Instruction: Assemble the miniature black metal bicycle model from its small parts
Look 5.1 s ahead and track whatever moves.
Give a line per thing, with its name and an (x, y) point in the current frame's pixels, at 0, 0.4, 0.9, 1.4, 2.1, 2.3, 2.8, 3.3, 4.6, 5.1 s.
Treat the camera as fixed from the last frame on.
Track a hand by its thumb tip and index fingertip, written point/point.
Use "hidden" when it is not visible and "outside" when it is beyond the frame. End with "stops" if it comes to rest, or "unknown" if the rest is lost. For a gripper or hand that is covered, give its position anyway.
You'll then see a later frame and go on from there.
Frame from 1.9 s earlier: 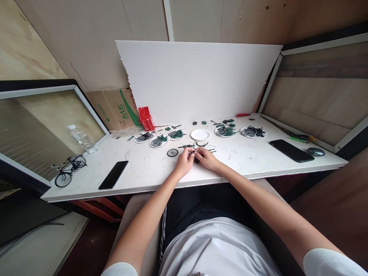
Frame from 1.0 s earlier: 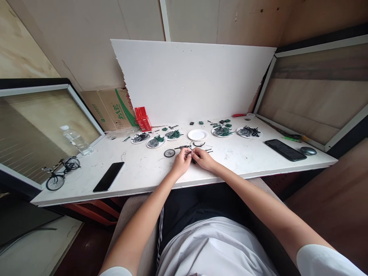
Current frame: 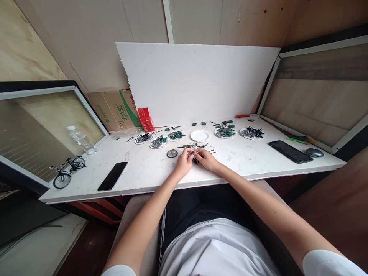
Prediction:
right hand: (194, 153)/(195, 157) (193, 153)/(195, 157) (193, 153)/(194, 157) (194, 153)/(196, 157) (194, 153)/(196, 157) (194, 154)/(195, 157) (194, 153)/(196, 157) (194, 153)/(196, 157) (193, 154)/(195, 157) (204, 144)/(200, 150)

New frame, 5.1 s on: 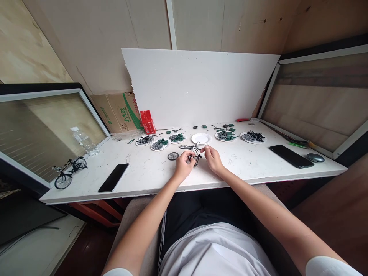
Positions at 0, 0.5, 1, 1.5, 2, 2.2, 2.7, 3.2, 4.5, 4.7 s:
right hand: (205, 147)/(201, 153) (201, 150)/(195, 148) (194, 157)/(192, 156) (195, 157)/(192, 156) (195, 157)/(193, 156) (195, 157)/(193, 156) (195, 157)/(193, 157) (195, 157)/(192, 156) (195, 155)/(199, 161) (196, 156)/(200, 159)

